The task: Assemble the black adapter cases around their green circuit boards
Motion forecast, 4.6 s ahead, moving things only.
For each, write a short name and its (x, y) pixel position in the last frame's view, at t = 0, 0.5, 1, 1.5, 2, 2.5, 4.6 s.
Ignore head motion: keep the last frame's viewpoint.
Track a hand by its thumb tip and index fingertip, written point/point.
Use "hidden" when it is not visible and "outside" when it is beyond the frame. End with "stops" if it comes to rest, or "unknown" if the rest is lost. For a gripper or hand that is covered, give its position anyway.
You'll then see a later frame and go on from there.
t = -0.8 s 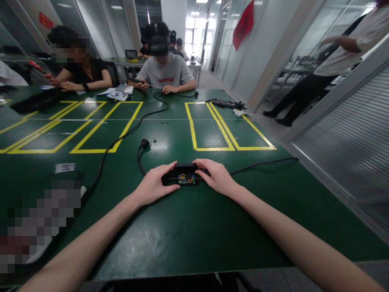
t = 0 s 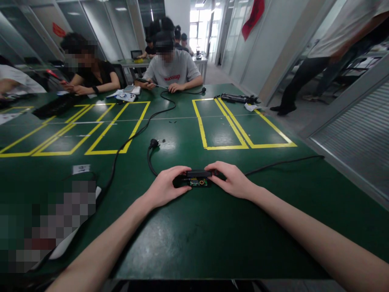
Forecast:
green circuit board with power cords: (198, 182) (199, 182) (199, 184) (201, 184) (200, 185) (200, 184) (257, 145)
black adapter top cover: (197, 174) (199, 178) (200, 181) (201, 181) (200, 182) (201, 181) (267, 141)
black adapter bottom shell: (197, 186) (199, 185) (199, 187) (201, 187) (200, 188) (201, 188) (258, 148)
left hand: (189, 188)/(192, 171) (188, 187)/(191, 177) (196, 188)/(198, 179) (199, 188)/(196, 180) (200, 189)/(198, 177) (198, 187)/(197, 177) (192, 184)/(195, 180)
right hand: (210, 177)/(205, 174) (207, 189)/(206, 179) (202, 188)/(201, 182) (199, 189)/(200, 181) (201, 188)/(201, 182) (203, 191)/(199, 178) (262, 142)/(277, 127)

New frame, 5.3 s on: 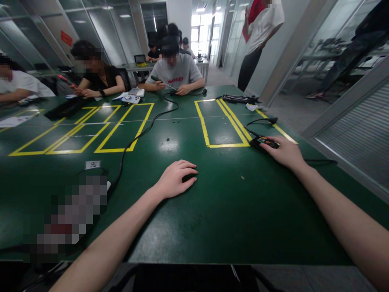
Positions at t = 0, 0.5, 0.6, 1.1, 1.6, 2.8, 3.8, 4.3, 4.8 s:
green circuit board with power cords: (267, 142) (200, 185) (203, 186) (205, 181) stops
black adapter top cover: (263, 139) (217, 168) (203, 177) (201, 166) stops
black adapter bottom shell: (257, 144) (204, 200) (205, 202) (205, 197) (205, 197) (205, 188) (203, 186) stops
left hand: (195, 179)/(198, 176) (203, 189)/(198, 177) (204, 195)/(197, 182) (202, 191)/(203, 174) (195, 178)/(195, 180) (193, 184)/(194, 186) (192, 181)/(193, 184) (192, 179)/(193, 181) (192, 180)/(193, 180)
right hand: (259, 144)/(261, 141) (203, 191)/(195, 181) (201, 194)/(193, 184) (205, 186)/(199, 173) (208, 184)/(200, 175) (216, 183)/(215, 184) (213, 182)/(217, 185) (213, 180)/(216, 183) (213, 175)/(218, 182)

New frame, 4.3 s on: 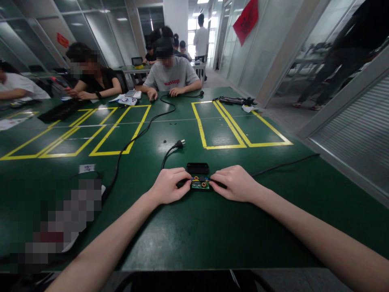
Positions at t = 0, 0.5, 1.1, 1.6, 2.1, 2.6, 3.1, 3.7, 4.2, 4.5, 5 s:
green circuit board with power cords: (200, 182) (201, 183) (200, 184) (201, 183) (201, 185) (201, 186) (203, 187) (204, 188) (203, 193) (205, 193) (206, 191)
black adapter top cover: (198, 168) (198, 168) (198, 168) (198, 168) (202, 172) (202, 180) (202, 183) (203, 185) (203, 189) stops
black adapter bottom shell: (200, 188) (201, 187) (201, 189) (201, 188) (201, 190) (201, 190) (203, 190) (204, 191) (203, 196) stops
left hand: (189, 181)/(191, 184) (190, 182)/(190, 183) (189, 179)/(190, 182) (189, 176)/(191, 172) (196, 192)/(196, 175) (195, 191)/(198, 178) (196, 193)/(200, 178) (202, 194)/(198, 184) (204, 198)/(200, 189) (204, 198)/(201, 187) (200, 193)/(203, 184)
right hand: (210, 182)/(214, 185) (211, 177)/(216, 184) (211, 176)/(220, 184) (211, 175)/(205, 165) (212, 175)/(206, 170) (208, 186)/(201, 177) (211, 190)/(204, 182) (206, 195)/(202, 185) (204, 201)/(205, 189) (204, 202)/(206, 189) (207, 199)/(202, 185)

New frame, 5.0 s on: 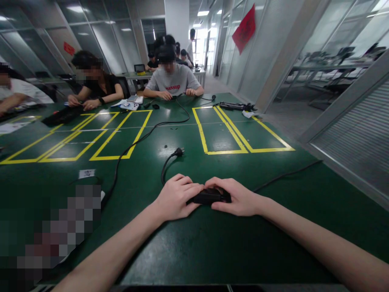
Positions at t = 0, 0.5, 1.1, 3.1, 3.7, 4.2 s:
green circuit board with power cords: (208, 198) (216, 163) (252, 143) (255, 148) (207, 194) (206, 188)
black adapter top cover: (208, 195) (216, 160) (252, 141) (249, 145) (201, 183) (201, 176)
black adapter bottom shell: (208, 202) (215, 165) (251, 145) (244, 149) (207, 209) (207, 208)
left hand: (202, 200)/(205, 190) (197, 189)/(207, 174) (200, 197)/(206, 191) (200, 196)/(203, 195) (203, 206)/(200, 194) (207, 214)/(204, 183)
right hand: (209, 206)/(204, 191) (220, 165)/(224, 164) (251, 147)/(257, 145) (244, 151)/(246, 149) (206, 202)/(202, 193) (204, 192)/(204, 187)

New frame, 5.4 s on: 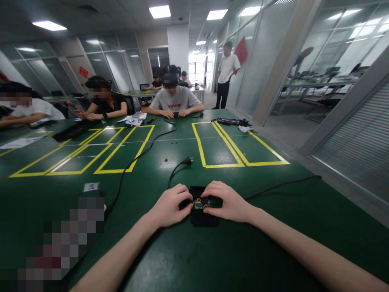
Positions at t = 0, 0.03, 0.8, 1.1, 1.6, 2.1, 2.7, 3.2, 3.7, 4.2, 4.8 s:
green circuit board with power cords: (202, 204) (202, 203) (202, 216) (204, 210) (202, 208) (201, 209) (201, 211) (203, 214) (204, 213) (200, 210) (203, 208)
black adapter top cover: (198, 191) (198, 191) (198, 191) (198, 191) (198, 191) (200, 188) (200, 198) (203, 207) (204, 207) (200, 205) (203, 204)
black adapter bottom shell: (205, 220) (205, 220) (205, 220) (204, 214) (202, 213) (201, 213) (202, 216) (203, 215) (204, 215) (200, 212) (203, 210)
left hand: (190, 204)/(193, 204) (190, 204)/(193, 205) (190, 215)/(192, 218) (192, 211)/(193, 211) (192, 209)/(191, 214) (194, 218)/(190, 213) (195, 221)/(198, 193) (196, 220)/(199, 206) (196, 220)/(198, 207) (198, 216)/(195, 207) (201, 213)/(199, 203)
right hand: (203, 211)/(202, 201) (203, 210)/(201, 202) (215, 216)/(217, 218) (216, 211)/(215, 212) (213, 208)/(219, 214) (207, 195)/(201, 184) (210, 203)/(207, 198) (213, 218)/(210, 207) (213, 220)/(207, 210) (207, 215)/(197, 204) (203, 215)/(200, 204)

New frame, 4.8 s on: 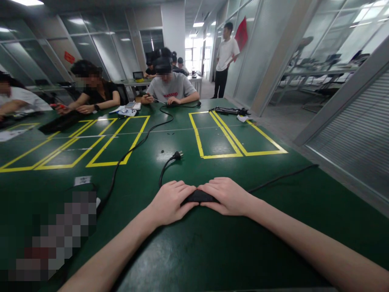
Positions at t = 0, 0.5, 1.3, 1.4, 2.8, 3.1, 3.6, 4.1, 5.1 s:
green circuit board with power cords: (199, 198) (199, 198) (248, 134) (264, 128) (247, 153) (249, 150) (247, 152) (195, 203) (198, 197)
black adapter top cover: (199, 195) (199, 195) (249, 133) (265, 126) (256, 149) (255, 151) (253, 152) (236, 159) (192, 180)
black adapter bottom shell: (199, 201) (199, 201) (247, 135) (263, 129) (247, 158) (245, 153) (240, 155) (199, 221) (201, 215)
left hand: (197, 204)/(196, 194) (195, 202)/(196, 193) (192, 201)/(198, 193) (193, 203)/(197, 199) (192, 203)/(197, 201) (192, 201)/(195, 199) (192, 201)/(196, 199) (197, 213)/(194, 195) (189, 198)/(190, 197)
right hand: (200, 205)/(197, 195) (202, 206)/(197, 194) (253, 131)/(249, 136) (266, 124)/(266, 132) (249, 149)/(251, 143) (244, 152)/(248, 149) (241, 153)/(244, 151) (195, 211)/(188, 199) (199, 206)/(194, 187)

